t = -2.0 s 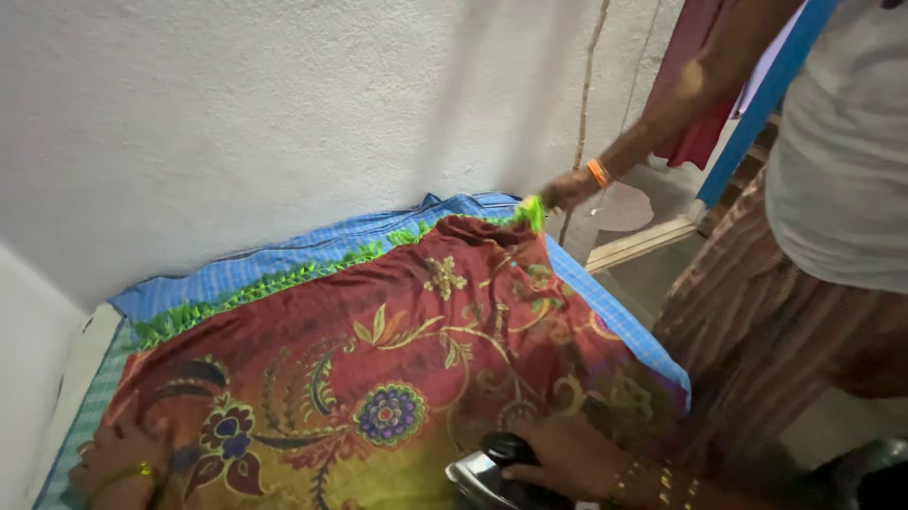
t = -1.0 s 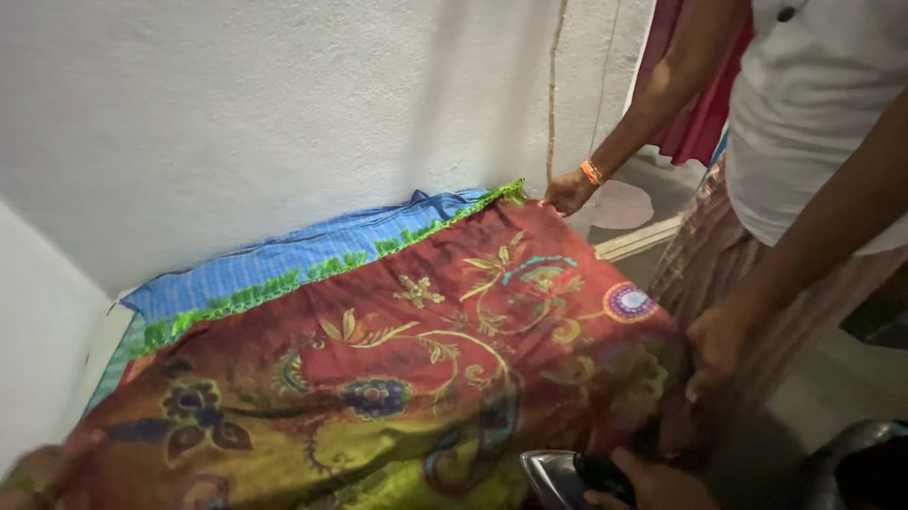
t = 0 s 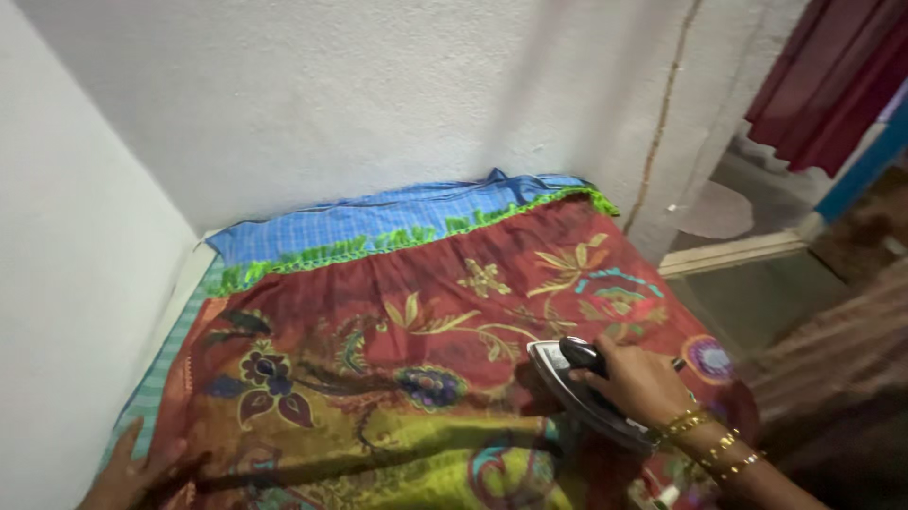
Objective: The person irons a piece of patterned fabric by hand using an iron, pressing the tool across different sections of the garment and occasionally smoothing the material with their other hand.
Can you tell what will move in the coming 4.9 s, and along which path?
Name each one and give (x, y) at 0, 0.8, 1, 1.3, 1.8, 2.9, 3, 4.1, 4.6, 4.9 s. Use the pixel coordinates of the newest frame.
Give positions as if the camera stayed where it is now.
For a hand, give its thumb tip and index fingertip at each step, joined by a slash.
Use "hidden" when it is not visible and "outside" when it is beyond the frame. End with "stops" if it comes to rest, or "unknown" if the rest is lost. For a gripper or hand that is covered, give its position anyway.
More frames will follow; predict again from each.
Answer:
metal iron with black handle: (589, 388) (559, 342) (590, 385) (595, 353) (605, 268) (582, 335) (580, 323) (550, 251) (512, 251) (444, 288)
red and yellow floral fabric with green fringe: (428, 358) (433, 361) (439, 363) (439, 363) (439, 363) (444, 328) (445, 326) (438, 351) stops
left hand: (182, 442)/(158, 430) (130, 497)/(100, 484) (176, 444)/(145, 421) (357, 355)/(352, 322) (304, 320)/(285, 295) (540, 209)/(537, 201) (549, 200)/(544, 190) (305, 296)/(291, 270) (311, 285)/(296, 262) (310, 285)/(295, 263)
right hand: (574, 374)/(601, 351) (550, 323)/(571, 301) (585, 368)/(610, 350) (584, 327)/(612, 317) (588, 243)/(612, 242) (591, 333)/(610, 307) (583, 325)/(602, 298) (532, 233)/(552, 220) (491, 232)/(515, 226) (426, 274)/(446, 257)

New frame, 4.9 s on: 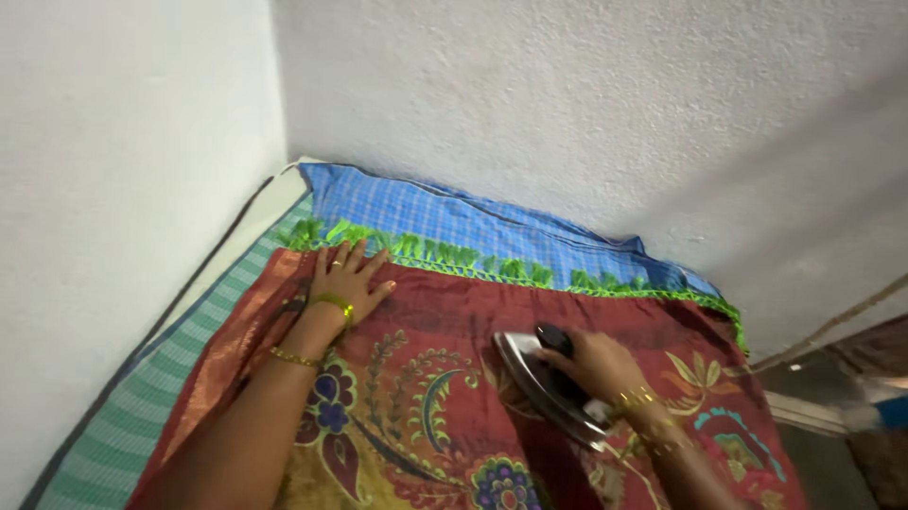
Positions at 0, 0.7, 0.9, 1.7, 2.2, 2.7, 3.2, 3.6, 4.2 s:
metal iron with black handle: (552, 380) (474, 375) (444, 345) (364, 335) (604, 390) (739, 470) (657, 475) outside outside
red and yellow floral fabric with green fringe: (501, 436) (507, 437) (512, 446) (471, 445) (510, 476) (497, 476) (518, 462) stops
left hand: (390, 286)/(382, 249) (311, 249)/(301, 250) (301, 245)/(289, 245) (315, 260)/(314, 251) (312, 280)/(310, 267) (301, 277)/(297, 268) (453, 455)/(460, 392) (281, 436)/(288, 399) (249, 397)/(218, 362)
right hand: (542, 355)/(565, 340) (459, 352)/(487, 332) (419, 320)/(449, 301) (342, 304)/(381, 290) (603, 354)/(627, 363) (733, 424)/(760, 439) (657, 440)/(678, 443) outside (803, 498)/(828, 502)

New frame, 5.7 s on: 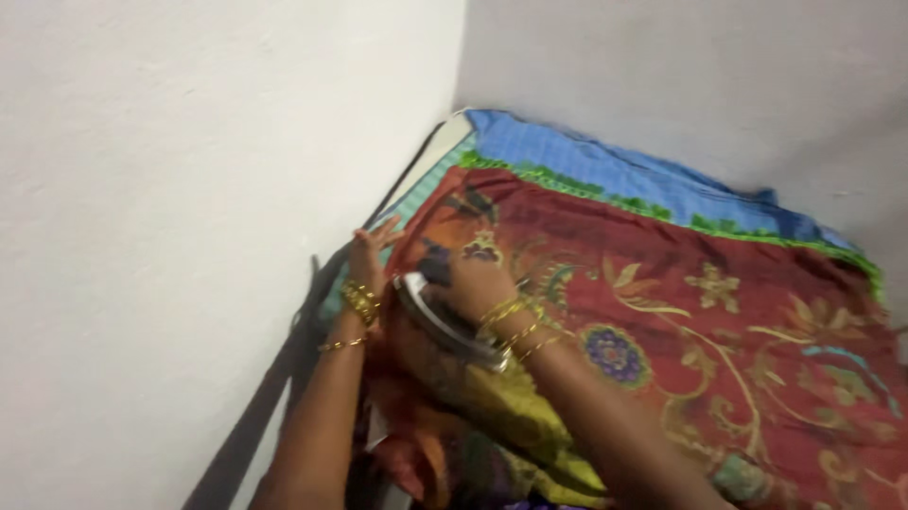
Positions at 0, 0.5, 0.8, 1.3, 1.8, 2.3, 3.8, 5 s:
metal iron with black handle: (447, 310) (534, 356) (710, 400) (671, 370) (452, 322) (439, 285) (494, 321) (699, 379)
left hand: (365, 235)/(395, 219) (425, 264)/(414, 232) (419, 260)/(411, 232) (382, 229)/(389, 217) (343, 226)/(382, 204) (397, 236)/(410, 219) (420, 251)/(409, 249) (401, 234)/(394, 240)
right hand: (424, 289)/(455, 262) (521, 319)/(548, 316) (706, 350)/(734, 363) (664, 344)/(692, 341) (433, 301)/(462, 282) (425, 261)/(450, 257) (480, 296)/(507, 274) (697, 348)/(721, 343)

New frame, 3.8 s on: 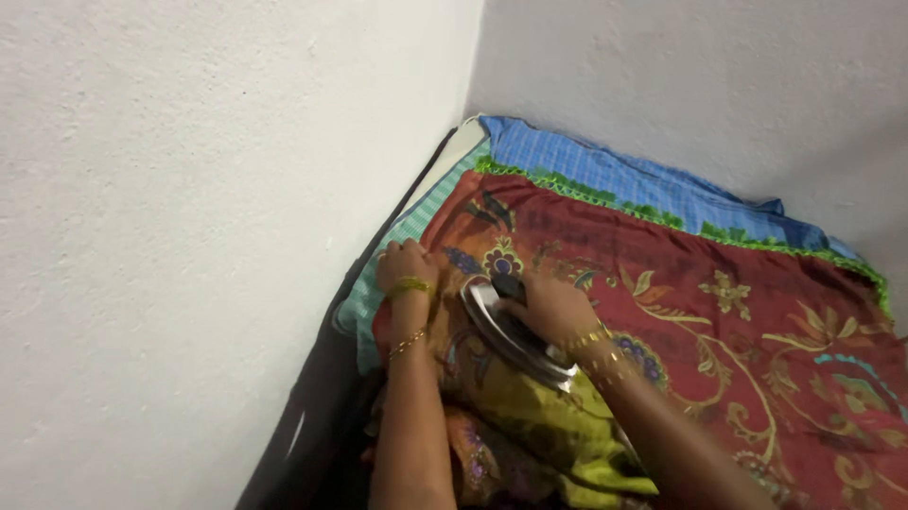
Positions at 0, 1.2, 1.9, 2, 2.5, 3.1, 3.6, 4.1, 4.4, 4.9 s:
metal iron with black handle: (514, 329) (705, 385) (461, 306) (465, 289) (627, 366) outside (858, 448) (846, 380) (830, 400) (742, 400)
red and yellow floral fabric with green fringe: (634, 337) (624, 341) (620, 348) (630, 357) (614, 365) stops
left hand: (431, 254)/(420, 252) (412, 237)/(405, 243) (397, 237)/(391, 246) (417, 245)/(405, 239) (431, 265)/(412, 249) (503, 281)/(491, 251) (618, 320)/(625, 286) (586, 283)/(585, 249) (577, 275)/(571, 243) (572, 271)/(564, 239)
right hand: (501, 304)/(526, 280) (705, 355)/(726, 349) (446, 279)/(471, 271) (456, 263)/(479, 262) (641, 332)/(652, 342) (905, 505)/outside (867, 414)/(891, 437) (857, 346)/(884, 365) (827, 370)/(855, 374) (737, 382)/(773, 384)

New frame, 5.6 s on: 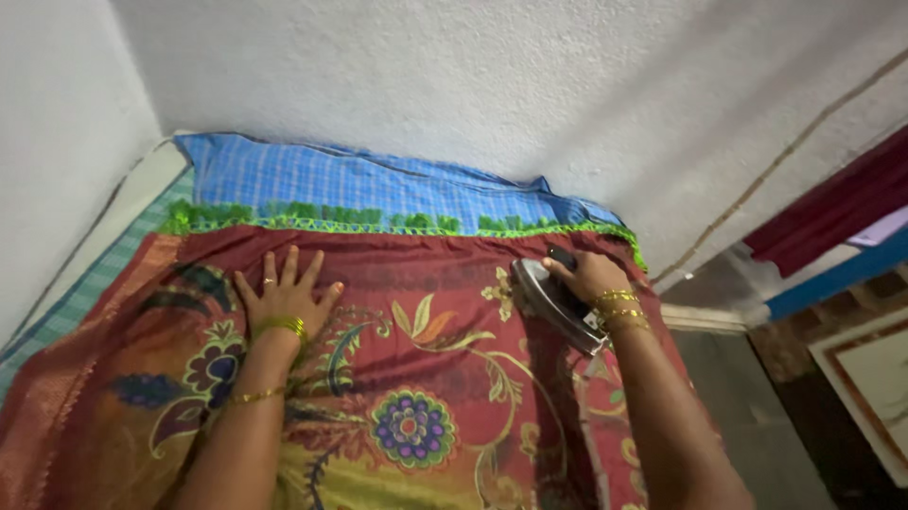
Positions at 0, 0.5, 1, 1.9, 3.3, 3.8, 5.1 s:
metal iron with black handle: (562, 300) (626, 480) (635, 359) (668, 407) (468, 414) (513, 303) (512, 338)
left hand: (340, 287)/(317, 251) (335, 291)/(312, 253) (334, 292)/(309, 255) (334, 288)/(312, 250) (488, 379)/(470, 297) (534, 278)/(520, 249) (536, 315)/(522, 289)
right hand: (544, 263)/(571, 261) (641, 459)/(655, 454) (631, 320)/(641, 325) (675, 358)/(681, 372) (621, 331)/(609, 332) (614, 332)/(611, 331) (615, 341)/(613, 340)

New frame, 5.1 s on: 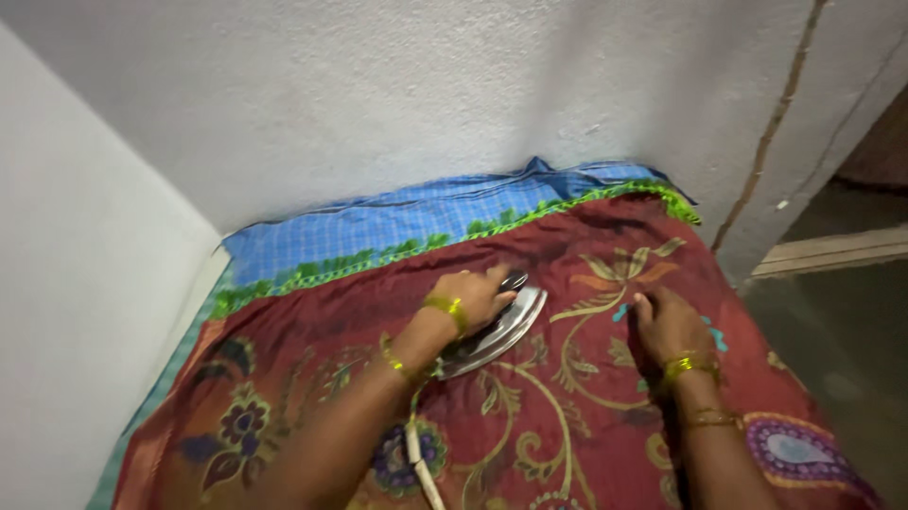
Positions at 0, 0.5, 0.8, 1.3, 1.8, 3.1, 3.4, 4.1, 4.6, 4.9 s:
metal iron with black handle: (499, 326) (539, 285) (546, 413) (315, 436) (302, 465) (360, 442) (455, 339) (524, 411) (589, 301) (592, 285)
left hand: (514, 296)/(502, 273) (558, 253)/(546, 232) (561, 395)/(563, 370) (307, 403)/(286, 386) (289, 425)/(271, 394) (361, 414)/(360, 374) (468, 310)/(455, 289) (537, 401)/(539, 352) (613, 269)/(596, 249) (615, 251)/(592, 239)
right hand: (639, 295)/(647, 293) (656, 283)/(666, 284) (665, 286)/(674, 285) (651, 288)/(659, 289) (629, 295)/(642, 294) (637, 297)/(649, 295) (651, 290)/(666, 292) (655, 288)/(665, 291) (682, 288)/(682, 289) (686, 288)/(689, 285)

